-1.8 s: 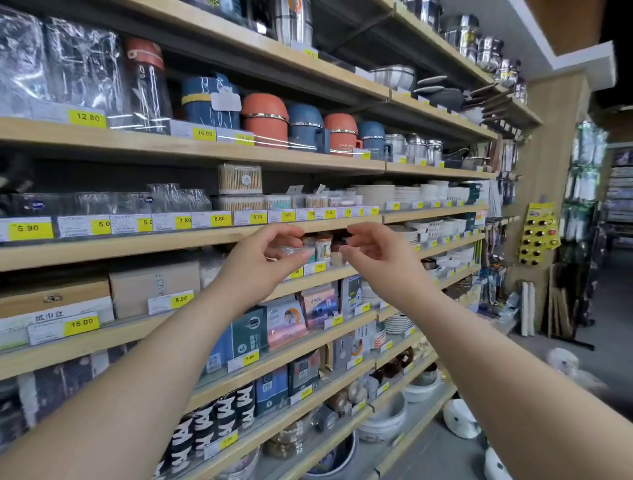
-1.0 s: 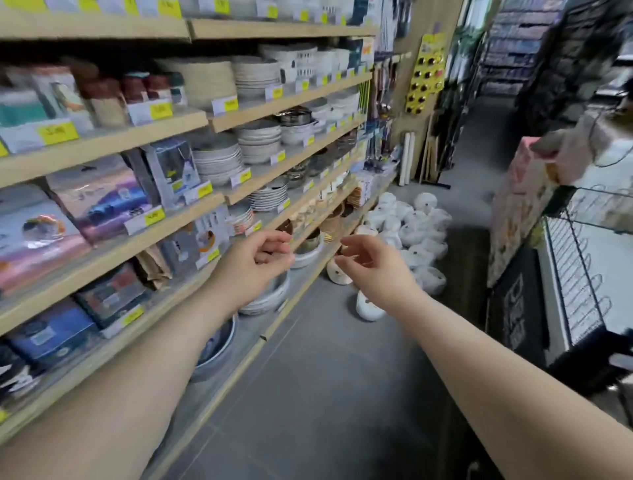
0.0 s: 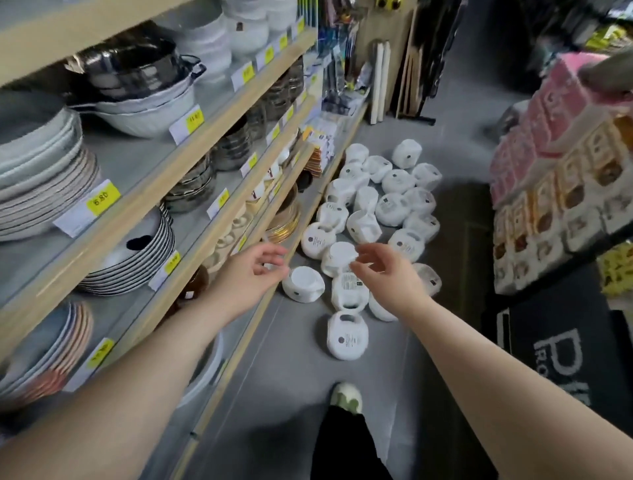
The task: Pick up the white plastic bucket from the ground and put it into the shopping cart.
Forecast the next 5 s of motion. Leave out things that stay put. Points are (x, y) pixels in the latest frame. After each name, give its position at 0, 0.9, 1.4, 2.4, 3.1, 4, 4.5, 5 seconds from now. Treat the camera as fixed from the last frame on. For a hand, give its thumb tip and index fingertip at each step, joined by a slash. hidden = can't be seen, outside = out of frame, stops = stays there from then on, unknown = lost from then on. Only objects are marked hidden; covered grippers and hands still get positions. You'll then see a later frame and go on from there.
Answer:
white plastic bucket: (304, 284) (303, 283) (303, 285) (315, 163) (264, 224) hidden hidden hidden
left hand: (289, 268)/(289, 251) (303, 286)/(290, 270) (309, 293)/(289, 271) (323, 180)/(290, 138) (310, 234)/(199, 221) unknown
right hand: (352, 257)/(355, 246) (309, 276)/(313, 266) (304, 282)/(308, 271) (321, 162)/(327, 141) (276, 221)/(243, 189) unknown

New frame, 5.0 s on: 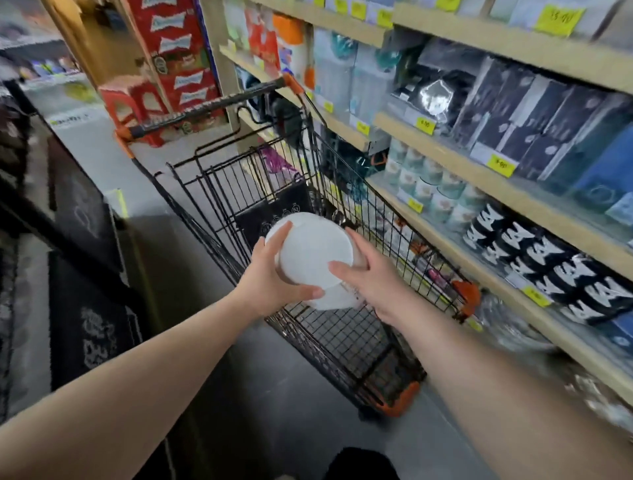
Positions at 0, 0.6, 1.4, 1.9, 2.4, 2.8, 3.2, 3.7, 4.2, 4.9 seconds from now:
white plastic bucket: (314, 259) (332, 235) (337, 243) stops
left hand: (323, 291)/(291, 224) (332, 240)/(321, 207) (333, 243)/(324, 223) (390, 236)/(403, 226) outside outside unknown
right hand: (328, 264)/(344, 225) (336, 226)/(349, 210) (344, 235)/(355, 226) (415, 245)/(433, 251) outside unknown

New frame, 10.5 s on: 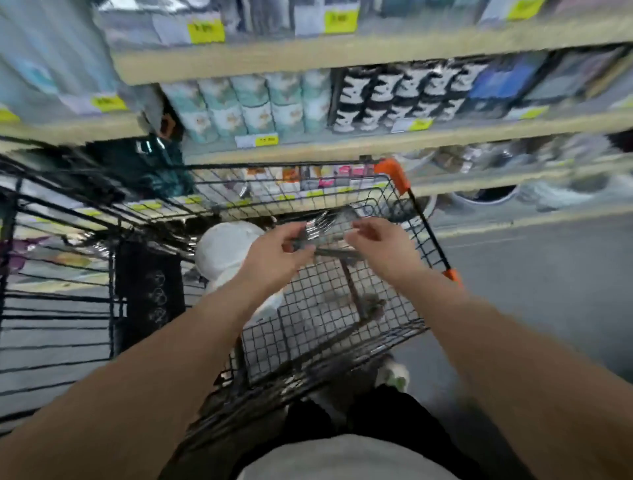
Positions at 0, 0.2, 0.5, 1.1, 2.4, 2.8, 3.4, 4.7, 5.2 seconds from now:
left hand: (313, 243)/(307, 221) (428, 211)/(427, 185) outside outside outside outside outside outside outside
right hand: (346, 230)/(351, 222) (475, 207)/(474, 202) outside outside outside outside outside outside outside

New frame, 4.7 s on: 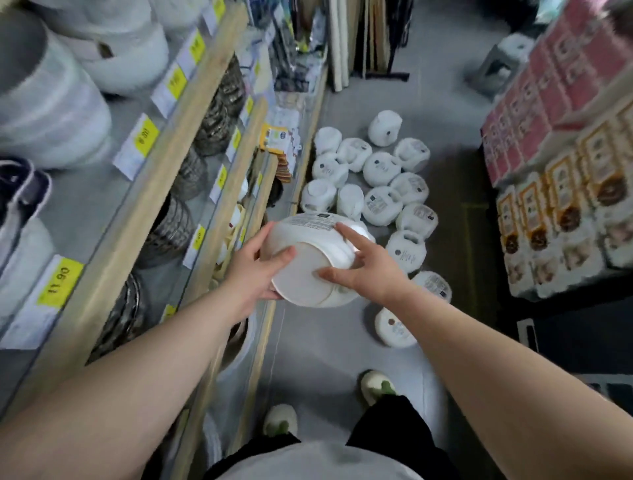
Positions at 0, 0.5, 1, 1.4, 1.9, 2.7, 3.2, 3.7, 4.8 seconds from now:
white plastic bucket: (315, 259) (237, 361) outside hidden hidden hidden hidden hidden hidden
left hand: (298, 247)/(275, 219) (207, 375)/(133, 367) outside unknown
right hand: (319, 272)/(333, 222) (252, 359)/(213, 291) outside unknown

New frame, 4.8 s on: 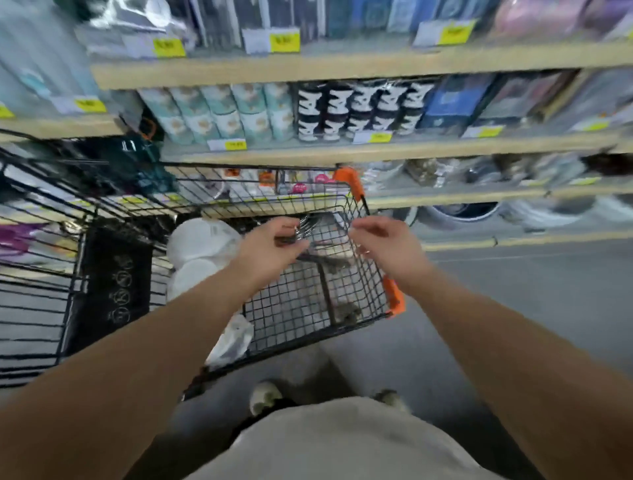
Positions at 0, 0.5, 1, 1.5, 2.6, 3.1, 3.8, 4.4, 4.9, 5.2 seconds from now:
left hand: (309, 237)/(302, 218) (625, 194)/(617, 176) outside outside outside outside outside outside outside outside
right hand: (349, 231)/(351, 226) outside outside outside outside outside outside outside outside outside

